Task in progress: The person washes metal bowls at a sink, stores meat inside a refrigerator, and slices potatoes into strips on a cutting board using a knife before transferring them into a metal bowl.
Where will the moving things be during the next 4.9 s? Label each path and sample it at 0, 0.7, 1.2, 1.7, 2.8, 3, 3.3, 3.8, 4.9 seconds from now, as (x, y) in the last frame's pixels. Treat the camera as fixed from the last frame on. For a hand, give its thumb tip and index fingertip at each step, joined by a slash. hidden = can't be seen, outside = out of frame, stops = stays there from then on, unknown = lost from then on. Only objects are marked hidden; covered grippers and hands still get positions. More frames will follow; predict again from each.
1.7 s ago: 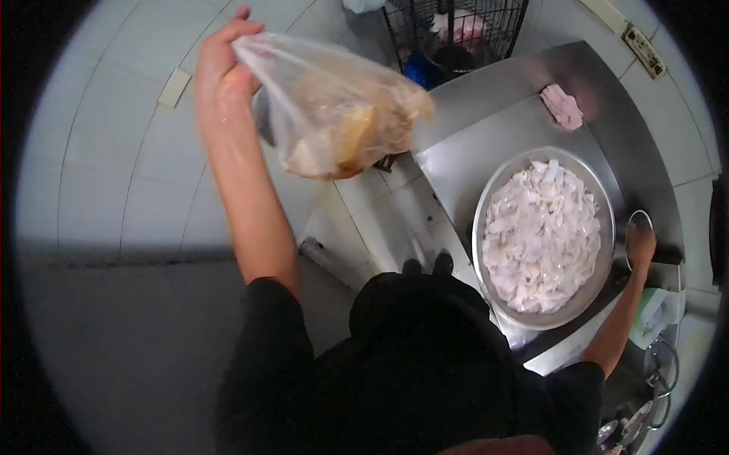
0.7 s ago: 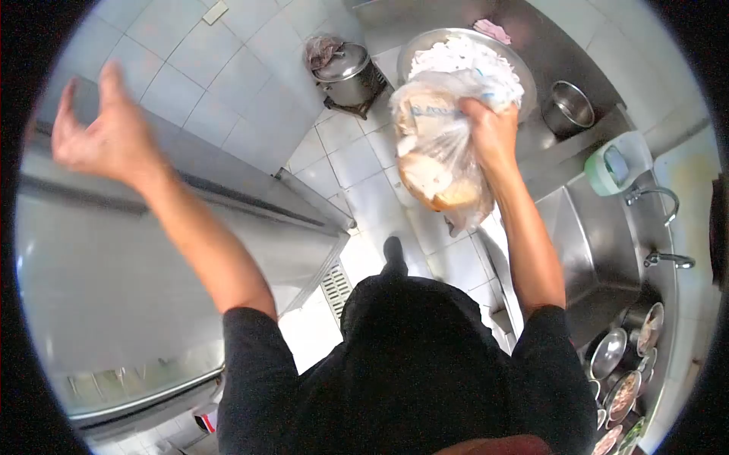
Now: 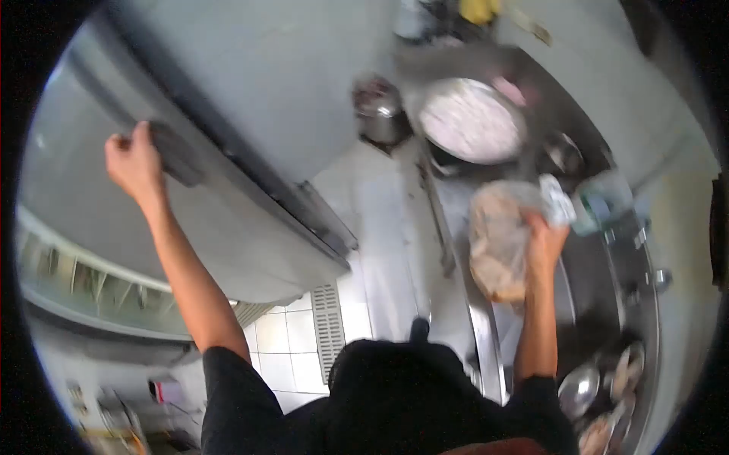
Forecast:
clear plastic bag of meat: (507, 241) (278, 200) (112, 182) hidden hidden hidden hidden hidden hidden
refrigerator door: (160, 227) (97, 341) (237, 295) (237, 295) (237, 295) (237, 295) (248, 306) (245, 188) (186, 198)
right hand: (531, 213)/(538, 199) (277, 121)/(276, 99) (111, 95)/(113, 89) unknown

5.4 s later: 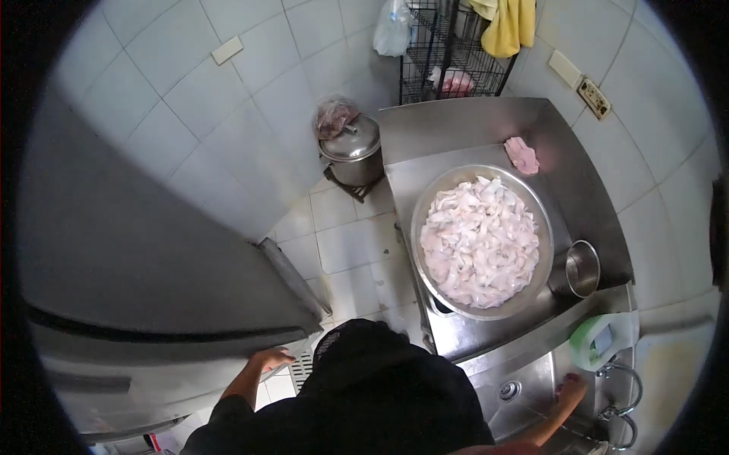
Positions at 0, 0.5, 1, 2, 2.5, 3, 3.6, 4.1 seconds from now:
deep steel pot: (576, 270) (576, 270) (576, 270) (576, 270) (576, 269) (591, 308) (512, 447) outside
left hand: (297, 360)/(286, 350) (316, 254)/(314, 250) (367, 92)/(365, 90) (394, 81)/(396, 81) (380, 72)/(380, 70) (564, 270)/(596, 232) (509, 431)/(552, 422) (544, 415)/(556, 412)
right hand: (565, 377)/(566, 375) (581, 313)/(582, 311) (545, 324)/(553, 329) (541, 307)/(543, 307) (564, 278)/(570, 277) (564, 356)/(570, 347) outside outside

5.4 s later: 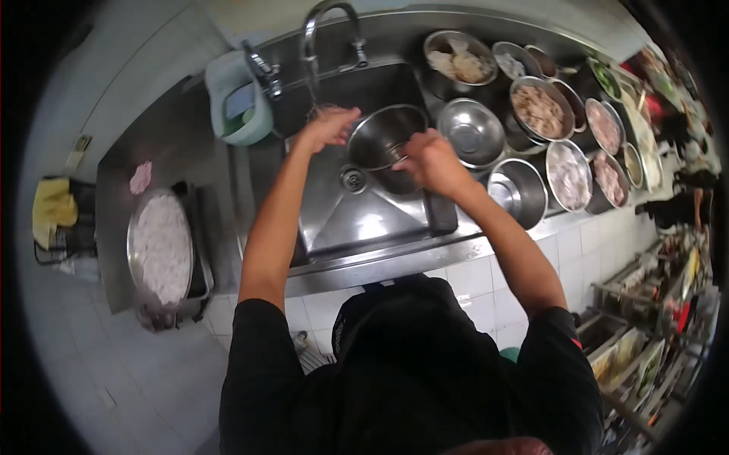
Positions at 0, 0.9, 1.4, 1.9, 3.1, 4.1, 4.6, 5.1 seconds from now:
deep steel pot: (387, 142) (336, 141) (333, 198) (312, 211) (351, 259) (542, 224) (637, 192) (650, 164)
curved chrome faucet: (333, 28) (333, 28) (338, 26) (351, 30) (351, 30) (351, 30) (351, 30) hidden
left hand: (359, 111)/(353, 117) (308, 130)/(306, 120) (320, 226)/(321, 229) (328, 231)/(358, 230) (379, 279)/(393, 265) (524, 258)/(535, 258) (624, 219)/(627, 217) (643, 185)/(644, 187)
right hand: (400, 167)/(408, 159) (319, 100)/(323, 96) (354, 62)/(356, 57) (376, 99)/(381, 96) (544, 275)/(541, 272) (589, 283)/(588, 282) (642, 262)/(641, 258) (654, 212)/(652, 212)

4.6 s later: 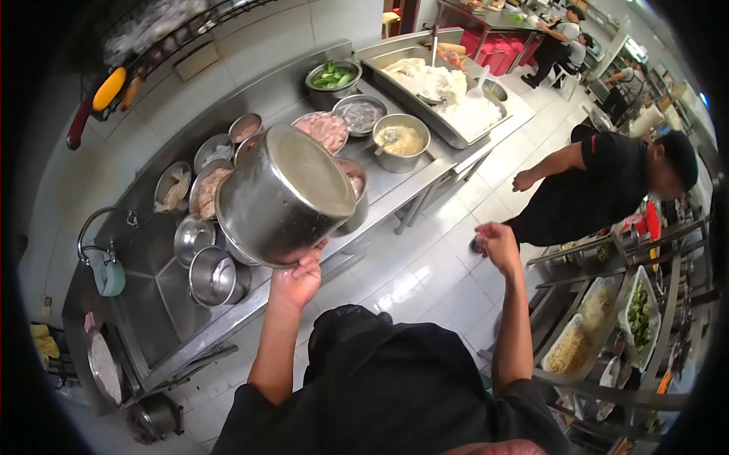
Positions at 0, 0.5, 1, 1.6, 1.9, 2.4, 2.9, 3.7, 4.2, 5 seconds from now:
deep steel pot: (285, 196) (362, 139) (447, 94) (552, 95) (565, 95) (592, 116) (601, 143) (604, 146) (606, 136) (635, 147)
left hand: (296, 237)/(315, 227) (379, 154)/(387, 154) (466, 102)/(467, 92) (565, 94)/(559, 86) (574, 91)/(568, 85) (595, 106)/(592, 102) (604, 129)/(604, 126) (609, 130)/(610, 130) (610, 123)/(610, 123) (635, 136)/(634, 139)
right hand: (479, 236)/(476, 233) (512, 152)/(510, 153) (533, 205)/(534, 205) (567, 173)/(566, 177) (581, 166)/(580, 168) (594, 190)/(593, 197) (633, 152)/(636, 163) (631, 160)/(631, 164) (634, 162)/(635, 165) (621, 152)/(621, 153)

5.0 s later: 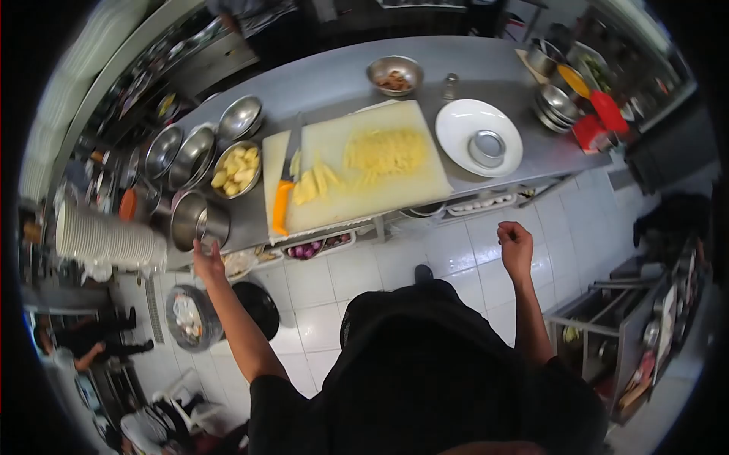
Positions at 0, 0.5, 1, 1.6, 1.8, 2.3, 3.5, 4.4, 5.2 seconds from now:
steel colander bowl: (163, 151) (163, 151) (163, 151) (163, 153) (165, 152) (149, 125) (419, 24) (425, 41) (425, 44)
left hand: (192, 240)/(196, 238) (188, 222)/(190, 225) (156, 193)/(160, 200) (174, 170)/(172, 165) (171, 169)/(168, 166) (153, 139)/(153, 143) (415, 36)/(413, 40) (446, 48)/(442, 48) (469, 166)/(458, 160)
right hand: (500, 229)/(500, 227) (494, 216)/(492, 215) (479, 256)/(484, 261) (459, 290)/(457, 292) (448, 292)/(448, 296) (454, 301)/(453, 306) (495, 307)/(493, 308) (517, 275)/(519, 280) (514, 159)/(511, 162)

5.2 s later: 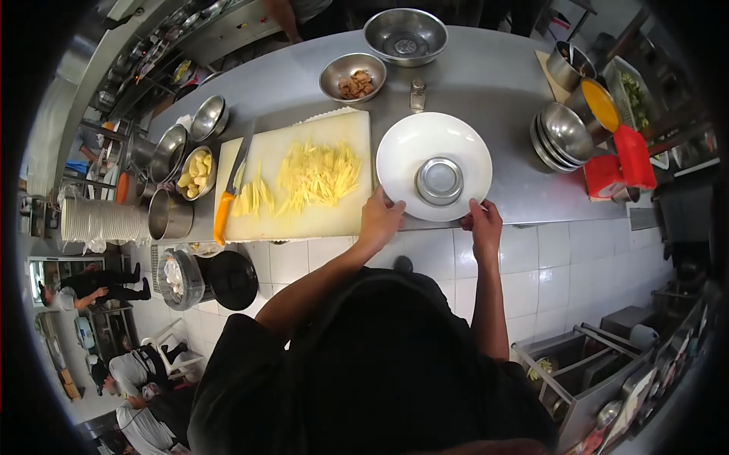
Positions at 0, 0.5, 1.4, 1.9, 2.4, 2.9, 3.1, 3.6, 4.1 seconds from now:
white plate with metal tin: (433, 166) (449, 159) (463, 159) (463, 157) (462, 159) (448, 160) stops
small steel bowl of brown food: (352, 78) (352, 78) (330, 79) (336, 84) (342, 80) stops
left hand: (403, 205)/(396, 192) (398, 169)/(394, 151) (298, 95)/(300, 96) (321, 103)/(318, 103) (443, 160)/(436, 142) (420, 210)/(419, 196) (327, 206)/(325, 201) (200, 238)/(197, 237) (222, 224)/(219, 216)
right hand: (473, 201)/(472, 201) (456, 208)/(457, 213) (504, 191)/(508, 188) (504, 191)/(509, 187) (507, 187)/(509, 186) (495, 179)/(499, 171) (519, 184)/(525, 179) (409, 195)/(411, 186) (224, 233)/(226, 228)

